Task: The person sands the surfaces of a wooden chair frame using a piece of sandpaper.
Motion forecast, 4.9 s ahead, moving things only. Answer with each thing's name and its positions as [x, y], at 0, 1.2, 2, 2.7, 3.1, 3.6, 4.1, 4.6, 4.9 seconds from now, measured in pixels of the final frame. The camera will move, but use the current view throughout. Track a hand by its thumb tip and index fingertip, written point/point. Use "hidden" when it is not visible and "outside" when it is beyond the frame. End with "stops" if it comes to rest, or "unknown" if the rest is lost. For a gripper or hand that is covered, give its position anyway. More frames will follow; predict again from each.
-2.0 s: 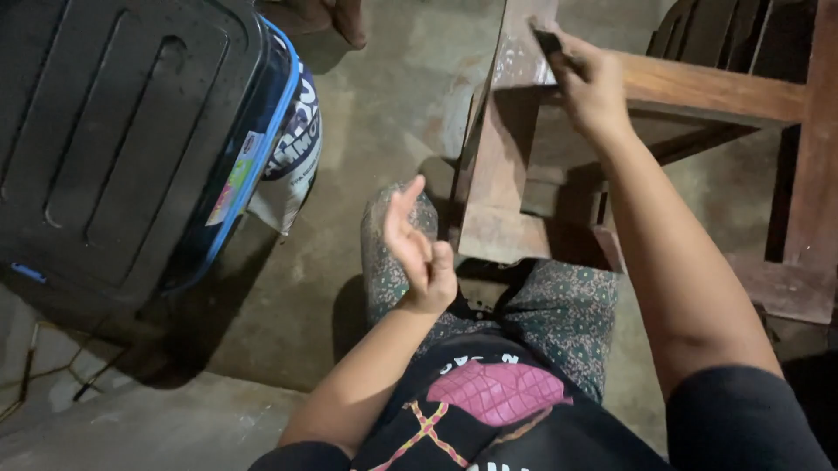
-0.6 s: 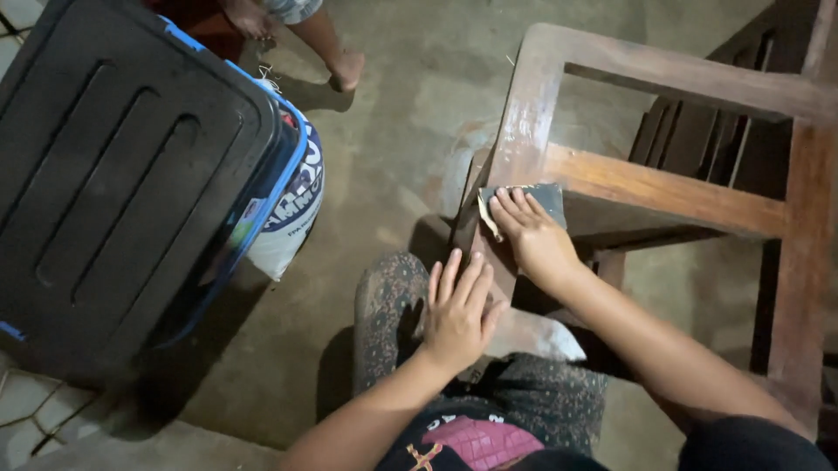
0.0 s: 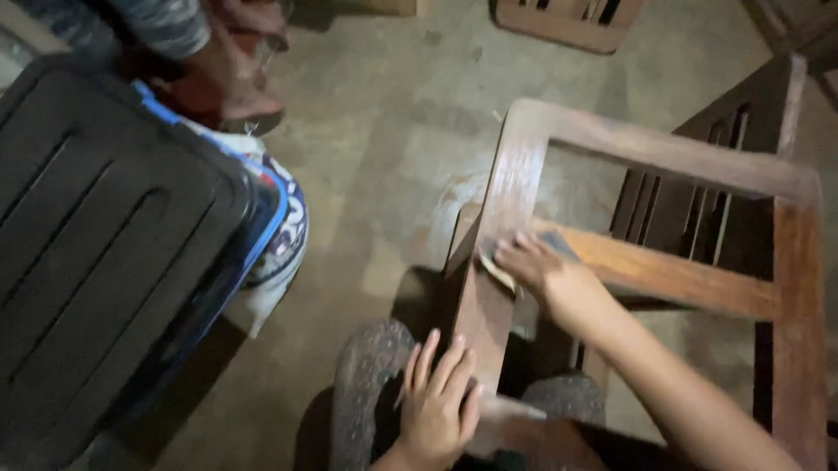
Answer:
folded dark gray sandpaper: [526, 256] [500, 227] [524, 187] [494, 257] [517, 286] [504, 367] [511, 280] [506, 277] [508, 272]
left hand: [478, 387]/[475, 354] [469, 379]/[469, 348] [468, 422]/[443, 372] [465, 396]/[441, 356] [523, 318]/[534, 263] [521, 402]/[531, 351] [521, 306]/[511, 259] [506, 310]/[494, 276] [498, 298]/[510, 280]
right hand: [536, 285]/[496, 254] [490, 221]/[486, 212] [510, 198]/[493, 172] [469, 279]/[462, 228] [574, 301]/[582, 245] [598, 220]/[606, 199] [599, 217]/[597, 226] stops

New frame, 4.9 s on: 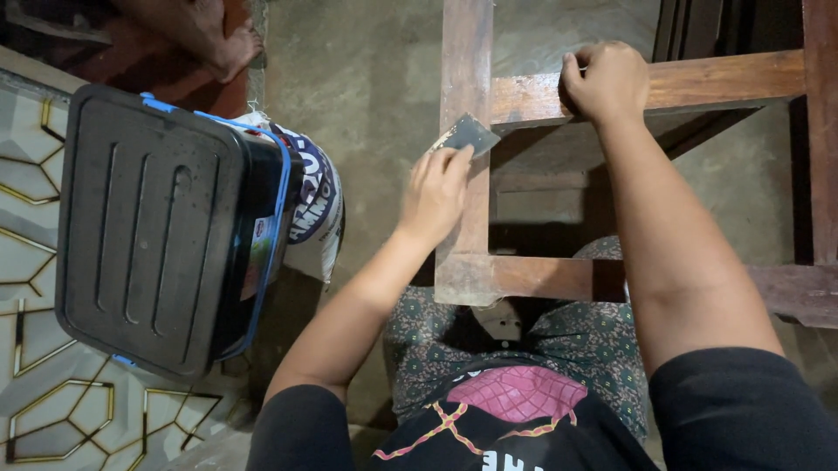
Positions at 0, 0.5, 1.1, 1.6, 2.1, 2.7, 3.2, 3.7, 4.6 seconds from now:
folded dark gray sandpaper: [465, 141] [435, 124] [462, 140] [449, 180] [460, 83] [466, 159] [455, 165] [452, 125] [462, 164]
left hand: [464, 170]/[468, 149] [407, 111]/[414, 92] [484, 153]/[450, 117] [442, 140]/[418, 147] [454, 52]/[429, 55] [473, 141]/[444, 133] [469, 227]/[475, 159] [489, 157]/[482, 124] [472, 201]/[489, 175]
right hand: [570, 56]/[572, 69] [569, 57]/[571, 71] [569, 55]/[571, 69] [564, 56]/[578, 63] [568, 54]/[580, 73] [570, 53]/[583, 69] [571, 54]/[574, 68] [559, 59]/[569, 58] [521, 85]/[543, 76]

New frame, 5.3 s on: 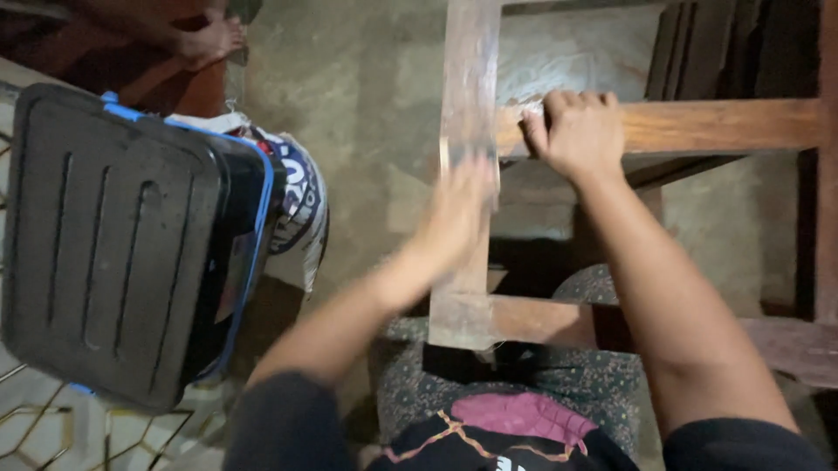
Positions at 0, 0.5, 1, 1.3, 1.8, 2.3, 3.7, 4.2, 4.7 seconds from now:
folded dark gray sandpaper: [469, 167] [453, 225] outside [467, 215] [465, 55] [455, 114] [476, 73] [449, 215] [452, 171]
left hand: [485, 194]/[494, 167] [452, 265]/[479, 235] outside [469, 258]/[491, 233] [477, 81]/[490, 54] [462, 144]/[477, 110] [499, 90]/[506, 67] [471, 234]/[479, 211] [482, 198]/[482, 163]
right hand: [525, 110]/[548, 112] [525, 113]/[545, 115] [514, 113]/[531, 111] [507, 120]/[527, 117] [518, 109]/[530, 114] stops

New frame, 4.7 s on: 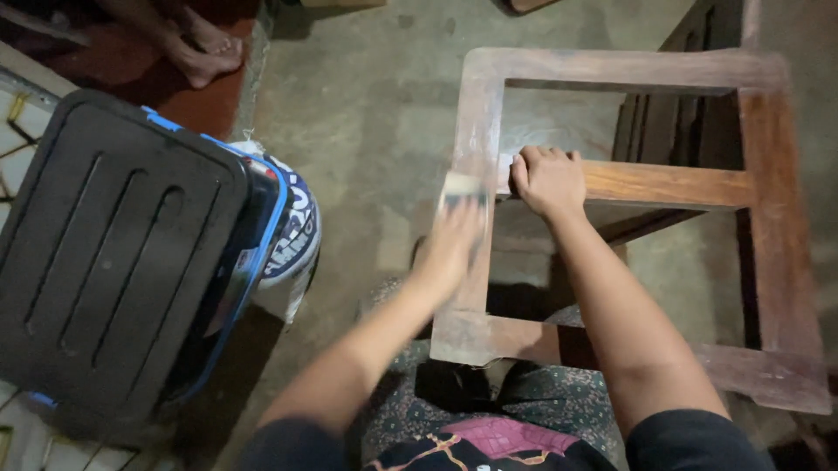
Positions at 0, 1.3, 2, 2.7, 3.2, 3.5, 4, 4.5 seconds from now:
folded dark gray sandpaper: [462, 201] [461, 272] [435, 143] [451, 282] [469, 124] [474, 124] [469, 133] [461, 266]
left hand: [487, 226]/[487, 198] [469, 307]/[485, 285] [433, 155]/[440, 138] [455, 314]/[472, 288] [472, 148]/[493, 121] [477, 154]/[500, 128] [494, 153]/[497, 133] [481, 276]/[477, 260]
right hand: [514, 160]/[526, 163] [518, 163]/[514, 138] [503, 363]/[499, 312] [504, 358]/[504, 325] [512, 357]/[505, 315] [503, 363]/[509, 324] stops

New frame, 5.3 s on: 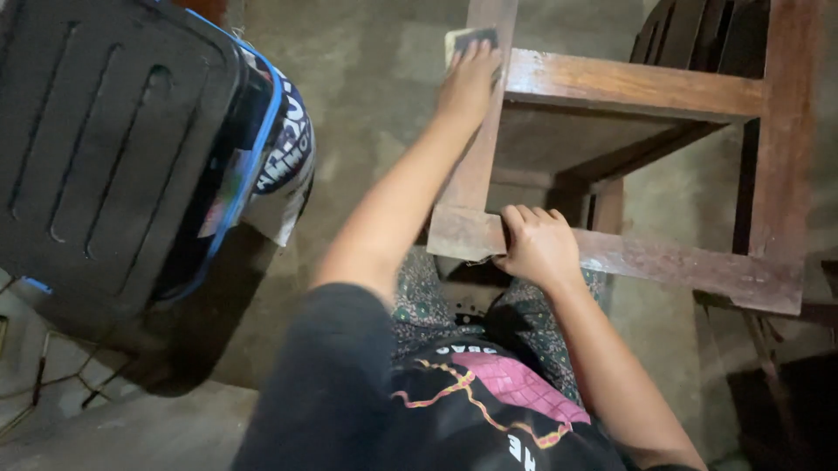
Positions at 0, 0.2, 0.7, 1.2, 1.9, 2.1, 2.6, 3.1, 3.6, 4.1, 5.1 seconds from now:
folded dark gray sandpaper: [471, 52] [468, 103] [478, 48] [471, 142] [468, 146] [490, 4] [466, 182] [458, 202] outside [472, 86] outside
left hand: [500, 70]/[502, 47] [485, 130]/[486, 104] [484, 75]/[510, 45] [487, 153]/[499, 154] [475, 171]/[492, 149] [505, 23]/[515, 4] [467, 214]/[490, 193] [464, 234]/[482, 208] [504, 14]/outside [474, 116]/[487, 99] outside
right hand: [503, 259]/[511, 224] [502, 267]/[507, 227] [500, 263]/[505, 226] [495, 265]/[506, 228] [507, 269]/[513, 234] [502, 267]/[510, 230] [497, 273]/[503, 231] [512, 130]/[536, 32] [513, 125]/[543, 76] [521, 123]/[540, 80] [529, 120]/[553, 73]

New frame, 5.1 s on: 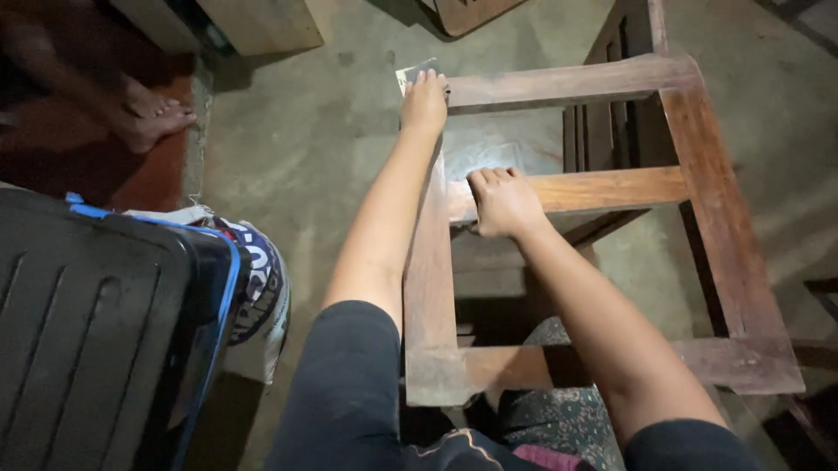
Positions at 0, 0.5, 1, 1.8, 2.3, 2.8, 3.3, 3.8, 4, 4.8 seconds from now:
folded dark gray sandpaper: [420, 80] [402, 180] [403, 132] [400, 115] [418, 142] [424, 208] [417, 99] [440, 315] [420, 185] [355, 307]
left hand: [445, 86]/[441, 75] [423, 193]/[428, 177] [428, 140]/[422, 125] [418, 132]/[422, 119] [442, 140]/[441, 136] [432, 246]/[444, 221] [438, 110]/[442, 97] [443, 358]/[465, 324] [440, 211]/[450, 183] [358, 332]/[351, 305]
right hand: [468, 233]/[477, 190] [466, 230]/[469, 193] [461, 235]/[470, 189] [464, 232]/[477, 192] [473, 234]/[475, 194] [467, 225]/[476, 189] [474, 224]/[481, 183] [478, 220]/[477, 192] [468, 225]/[479, 182] [476, 212]/[480, 187]

